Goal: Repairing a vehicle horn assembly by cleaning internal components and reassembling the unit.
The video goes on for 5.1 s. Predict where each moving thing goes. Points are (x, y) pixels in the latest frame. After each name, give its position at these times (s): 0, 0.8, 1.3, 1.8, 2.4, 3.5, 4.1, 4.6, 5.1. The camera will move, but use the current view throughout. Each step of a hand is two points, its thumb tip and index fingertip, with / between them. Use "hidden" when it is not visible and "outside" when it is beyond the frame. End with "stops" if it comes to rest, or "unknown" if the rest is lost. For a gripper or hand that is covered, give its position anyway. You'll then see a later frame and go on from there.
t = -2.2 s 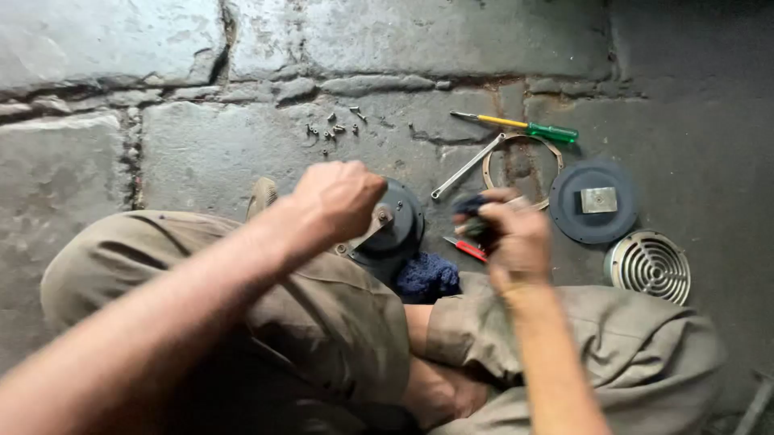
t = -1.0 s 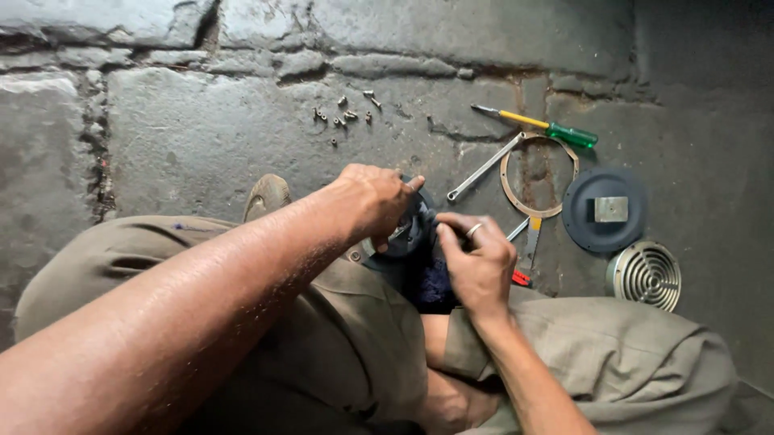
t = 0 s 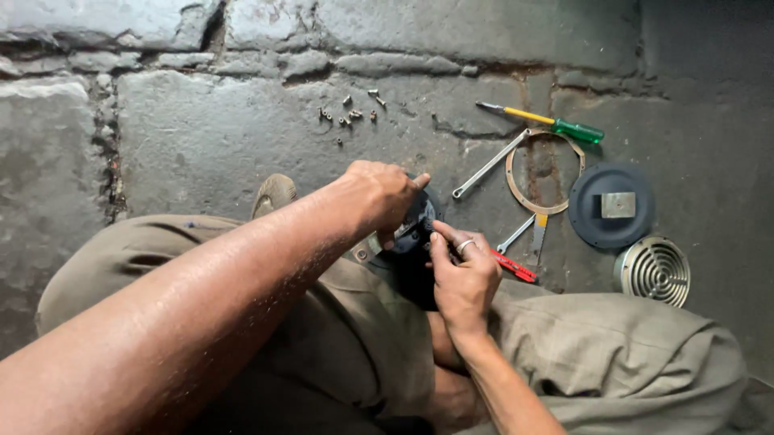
dark round horn housing: (406, 227) (412, 226) (406, 230) (407, 230) (412, 225) (437, 220) (427, 311) (460, 333) (433, 355)
small dark green scouring rag: (445, 248) (422, 251) (441, 245) (418, 185) (446, 221) (588, 232) (656, 257) (571, 287) (443, 283)
left hand: (384, 251)/(427, 173) (383, 249)/(426, 174) (387, 255)/(413, 149) (385, 255)/(404, 133) (383, 252)/(411, 135) (426, 264)/(441, 186) (396, 344)/(416, 314) (369, 288)/(443, 275) (391, 301)/(450, 300)
right hand: (431, 239)/(432, 225) (428, 262)/(424, 247) (443, 257)/(429, 234) (420, 181)/(417, 167) (442, 231)/(434, 213) (594, 232)/(596, 211) (645, 267)/(634, 224) (585, 291)/(574, 251) (467, 288)/(456, 255)

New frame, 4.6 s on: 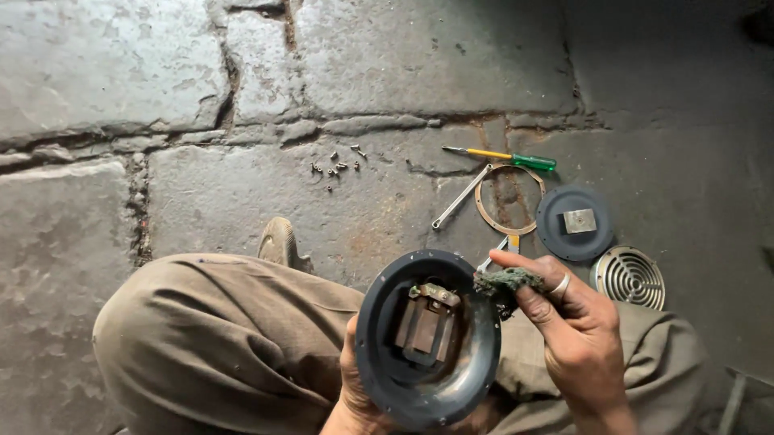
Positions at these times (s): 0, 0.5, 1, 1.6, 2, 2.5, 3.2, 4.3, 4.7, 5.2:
dark round horn housing: (428, 338) (407, 361) (421, 347) (426, 338) (419, 329) (415, 338) (411, 338) (404, 346) (424, 352) (430, 363)
small dark green scouring rag: (508, 285) (391, 287) (441, 419) (393, 424) (381, 417) (434, 412) hidden hidden hidden hidden
left hand: (346, 306)/(410, 291) (366, 316)/(419, 312) (344, 314)/(421, 300) (354, 303)/(420, 297) (340, 312)/(410, 306) (336, 314)/(408, 299) (331, 317)/(399, 293) (340, 334)/(390, 275) (386, 333)/(420, 285) (399, 334)/(426, 295)
right hand: (519, 287)/(507, 254) (413, 290)/(396, 263) (454, 433)/(420, 409) outside (417, 384)/(382, 385) outside/(457, 433) (472, 417)/(439, 382) (497, 403)/(462, 379) (487, 363)/(463, 329) (485, 373)/(462, 355)

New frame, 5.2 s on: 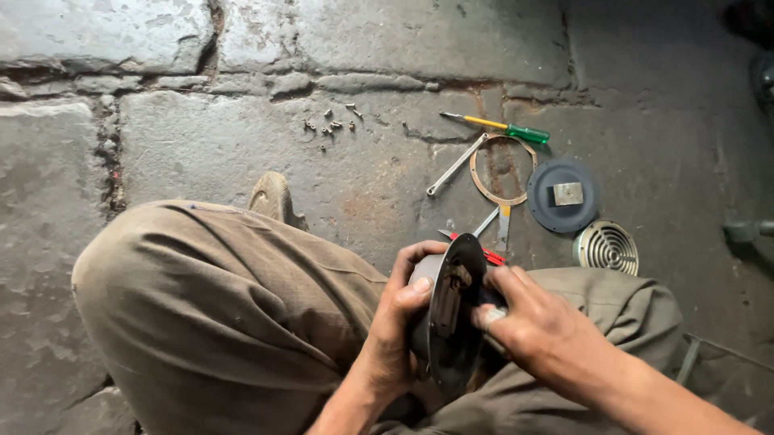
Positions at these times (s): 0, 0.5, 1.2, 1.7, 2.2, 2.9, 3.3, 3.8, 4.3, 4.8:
dark round horn housing: (450, 314) (450, 312) (455, 318) (458, 321) (455, 329) (441, 317) (444, 316) (451, 298) (445, 309) (451, 314)
small dark green scouring rag: hidden (484, 383) (493, 345) (499, 321) (449, 367) (444, 338) (441, 323) (427, 318) (442, 287) (448, 283)
left hand: (422, 284)/(444, 249) (418, 284)/(440, 250) (422, 297)/(444, 253) (424, 294)/(444, 256) (384, 296)/(444, 261) (381, 281)/(428, 292) (386, 279)/(436, 292) (388, 279)/(461, 268) (400, 278)/(434, 267) (421, 285)/(441, 256)
right hand: (496, 328)/(474, 310) (482, 382)/(461, 363) (511, 379)/(457, 333) (532, 366)/(471, 339) (478, 376)/(462, 351) (443, 365)/(419, 329) (451, 358)/(433, 327) (428, 327)/(424, 311) (455, 290)/(466, 271) (449, 305)/(459, 268)

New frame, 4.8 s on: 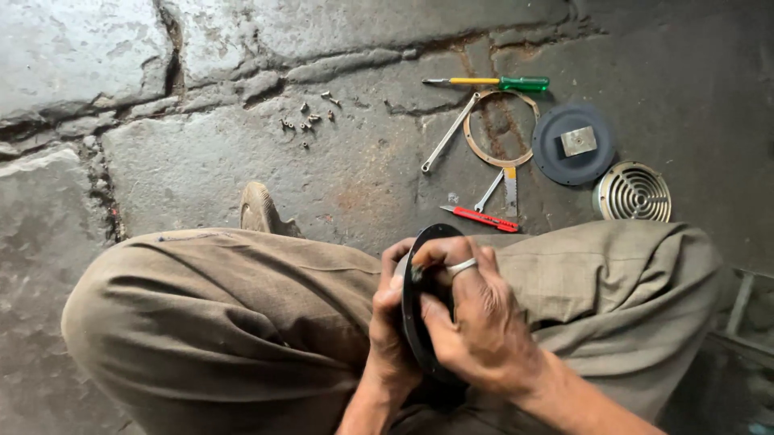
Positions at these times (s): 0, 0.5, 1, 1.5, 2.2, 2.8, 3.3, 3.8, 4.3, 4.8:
dark round horn housing: (435, 304) (429, 301) (428, 304) (428, 300) (416, 294) (409, 286) (422, 291) (413, 293) (423, 298) (421, 295)
small dark green scouring rag: (420, 275) (443, 259) (401, 287) (406, 281) (393, 308) (379, 303) (398, 314) (389, 309) (423, 350) (510, 278)
left hand: (394, 281)/(421, 243) (372, 278)/(417, 261) (374, 276)/(423, 244) (372, 280)/(416, 239) (364, 282)/(404, 253) (349, 272)/(406, 242) (362, 264)/(405, 264) (351, 270)/(394, 259) (352, 268)/(392, 275) (357, 275)/(387, 285)
right hand: (426, 298)/(426, 258) (452, 272)/(474, 241) (413, 292)/(417, 263) (412, 293)/(415, 273) (400, 325)/(388, 294) (399, 307)/(390, 282) (419, 317)/(396, 304) (401, 322)/(390, 278) (439, 354)/(408, 335) (524, 312)/(486, 295)

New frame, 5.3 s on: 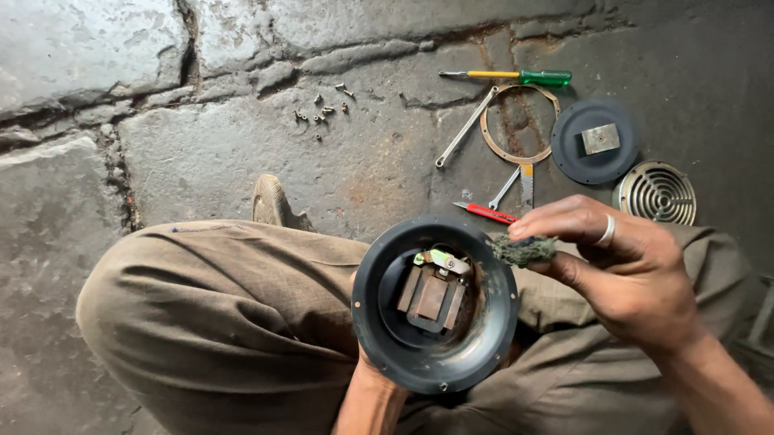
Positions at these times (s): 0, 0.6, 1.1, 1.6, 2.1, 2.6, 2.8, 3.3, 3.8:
small dark green scouring rag: (522, 250) (468, 246) (440, 230) (370, 305) (440, 372) (372, 347) (436, 392) (424, 366) (466, 357)
left hand: (373, 278)/(402, 279) (382, 283)/(412, 278) (368, 277)/(406, 282) (370, 276)/(418, 265) (353, 276)/(417, 263) (363, 269)/(406, 271) (358, 270)/(409, 262) stops
right hand: (541, 262)/(524, 241) (493, 254)/(473, 232) (453, 249)/(438, 224) (384, 314)/(367, 293) (463, 406)/(432, 389) (387, 368)/(356, 361) (460, 422)/(418, 420) (457, 382)/(423, 398) (480, 393)/(447, 363)

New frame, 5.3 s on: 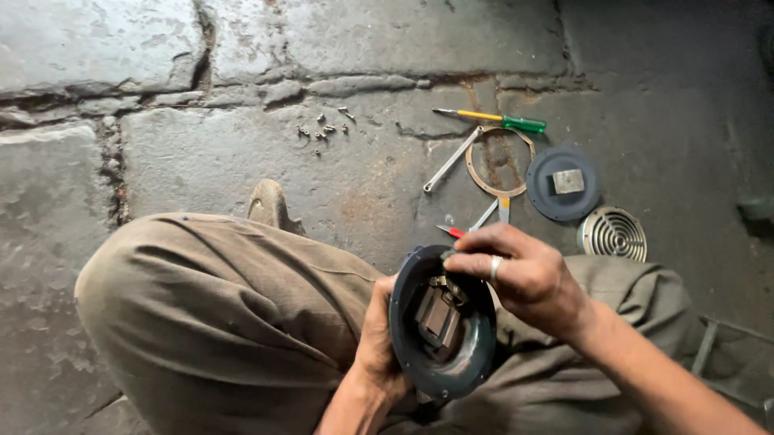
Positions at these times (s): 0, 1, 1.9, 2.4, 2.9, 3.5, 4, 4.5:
dark round horn housing: (441, 321) (452, 332) (448, 341) (440, 325) (440, 316) (432, 311) (433, 300) (423, 300)
small dark green scouring rag: (452, 260) (465, 274) (416, 281) (444, 265) (470, 249) (431, 319) (457, 290) (433, 338)
left hand: (399, 274)/(440, 273) (396, 281)/(436, 282) (396, 282)/(443, 276) (387, 279)/(444, 271) (384, 275)/(435, 265) (382, 272)/(426, 272) (378, 268)/(430, 265) (366, 270)/(412, 271)
right hand: (474, 271)/(453, 258) (491, 307)/(456, 289) (441, 299)/(418, 282) (437, 307)/(407, 296) (467, 259)/(466, 240) (455, 316)/(431, 302) (470, 306)/(451, 292) (438, 341)/(427, 325)

